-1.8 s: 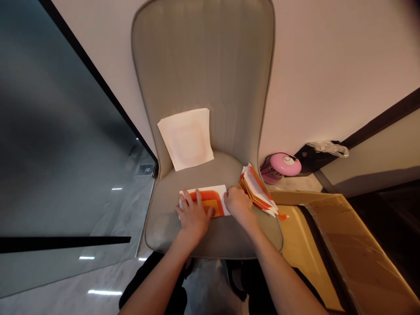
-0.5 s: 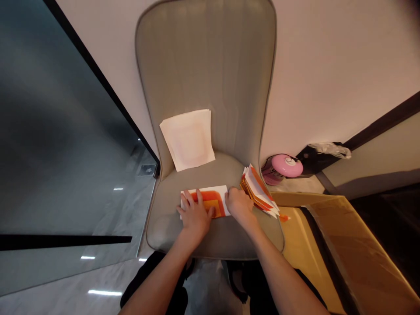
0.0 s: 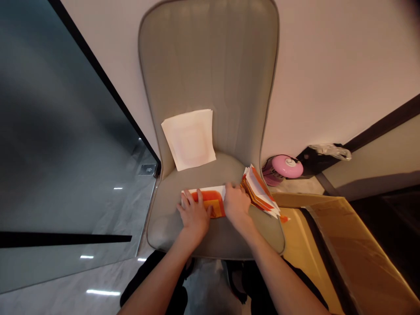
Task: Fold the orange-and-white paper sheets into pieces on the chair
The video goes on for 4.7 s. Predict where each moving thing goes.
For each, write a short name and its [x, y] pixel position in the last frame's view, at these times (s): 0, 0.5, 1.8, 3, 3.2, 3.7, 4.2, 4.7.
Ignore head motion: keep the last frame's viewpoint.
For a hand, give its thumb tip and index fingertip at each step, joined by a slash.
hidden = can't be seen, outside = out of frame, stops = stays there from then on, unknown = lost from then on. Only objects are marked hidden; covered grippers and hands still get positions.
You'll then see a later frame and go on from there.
left hand: [208, 206]/[197, 190] [206, 207]/[198, 191] [196, 208]/[195, 193] [197, 210]/[194, 193] [203, 201]/[193, 192] [203, 205]/[195, 193] [183, 213]/[183, 199] [193, 199]/[193, 186]
right hand: [230, 192]/[228, 189] [211, 200]/[205, 197] [210, 199]/[209, 197] [227, 203]/[219, 193] [225, 201]/[219, 196] [220, 199]/[219, 196] stops

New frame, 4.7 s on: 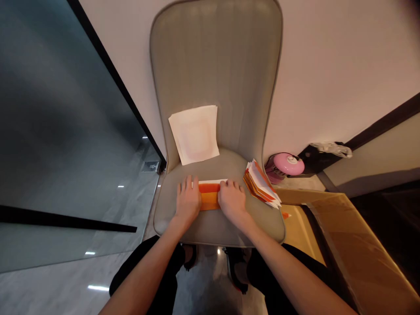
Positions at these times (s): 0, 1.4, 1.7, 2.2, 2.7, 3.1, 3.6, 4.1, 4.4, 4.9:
left hand: [197, 190]/[197, 178] [184, 193]/[185, 183] [196, 194]/[199, 181] [213, 208]/[214, 196] [212, 211]/[215, 196] [213, 208]/[216, 196] [212, 198]/[216, 199] [204, 193]/[204, 201] [197, 188]/[198, 187] [217, 214]/[210, 194]
right hand: [225, 189]/[223, 187] [235, 196]/[226, 183] [227, 194]/[218, 184] [220, 210]/[213, 191] [220, 211]/[211, 188] [218, 210]/[212, 188] [222, 197]/[217, 198] [223, 191]/[225, 199] [223, 186]/[225, 190] [223, 183]/[224, 185]

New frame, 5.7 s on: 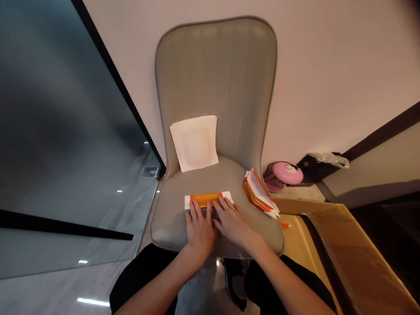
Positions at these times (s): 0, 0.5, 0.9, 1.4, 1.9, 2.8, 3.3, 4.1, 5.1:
left hand: [211, 222]/[209, 202] [211, 221]/[208, 201] [212, 223]/[209, 201] [213, 223]/[209, 201] [214, 222]/[209, 201] [214, 222]/[208, 201] [213, 223]/[207, 203] [215, 214]/[209, 199] [221, 220]/[217, 200]
right hand: [216, 219]/[213, 202] [216, 219]/[214, 202] [216, 220]/[214, 201] [216, 220]/[214, 202] [216, 220]/[213, 202] [216, 220]/[213, 201] [214, 221]/[213, 203] [212, 229]/[210, 206] [225, 225]/[230, 203]

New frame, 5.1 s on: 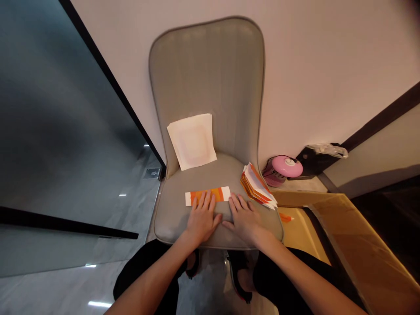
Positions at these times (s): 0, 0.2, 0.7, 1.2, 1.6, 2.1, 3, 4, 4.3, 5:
left hand: [220, 215]/[216, 196] [208, 215]/[201, 197] [193, 213]/[183, 199] [210, 213]/[202, 195] [202, 212]/[194, 195] [209, 202]/[203, 192] [204, 201]/[204, 192] [203, 206]/[206, 204] [205, 210]/[208, 206] [202, 214]/[205, 208]
right hand: [225, 220]/[228, 198] [225, 222]/[229, 200] [227, 222]/[230, 199] [208, 216]/[210, 195] [217, 207]/[224, 189] [215, 198]/[217, 185] [215, 196]/[211, 189] [220, 205]/[215, 201] [219, 208]/[217, 206] [222, 213]/[215, 200]

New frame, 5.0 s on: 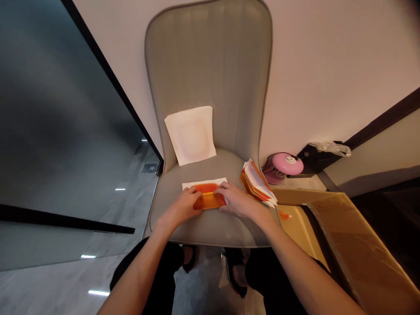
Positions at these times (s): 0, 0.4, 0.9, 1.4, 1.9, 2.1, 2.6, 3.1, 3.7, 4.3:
left hand: [199, 210]/[202, 204] [202, 199]/[202, 206] [198, 196]/[198, 205] [195, 194]/[195, 201] [194, 195]/[193, 199] [194, 194]/[192, 198] [194, 194]/[192, 196] [193, 193]/[192, 196] [194, 192]/[192, 195] [205, 193]/[202, 194]
right hand: [220, 209]/[213, 196] [217, 196]/[215, 198] [218, 198]/[218, 199] [205, 222]/[199, 202] [204, 230]/[204, 203] [204, 230]/[205, 202] [211, 227]/[210, 200] [215, 226]/[213, 200] [217, 222]/[216, 197] [218, 222]/[217, 197]

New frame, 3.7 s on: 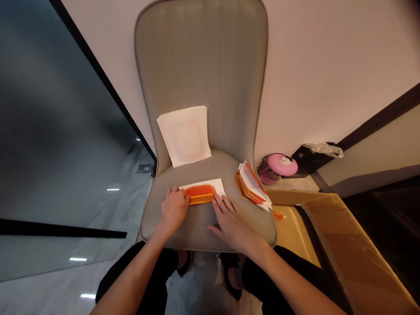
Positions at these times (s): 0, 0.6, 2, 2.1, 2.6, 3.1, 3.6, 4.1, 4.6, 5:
left hand: [188, 196]/[186, 199] [199, 197]/[196, 198] [210, 195]/[208, 197] [210, 195]/[208, 197] [210, 195]/[208, 196] [210, 195]/[209, 196] [204, 194]/[199, 189] [188, 193]/[190, 188] [196, 209]/[202, 196] [196, 223]/[194, 204]
right hand: [211, 227]/[211, 201] [213, 227]/[211, 201] [217, 226]/[213, 204] [217, 227]/[213, 204] [217, 226]/[213, 203] [217, 222]/[212, 202] [216, 220]/[212, 203] [211, 223]/[210, 203] [209, 218]/[206, 203] [207, 230]/[209, 203]

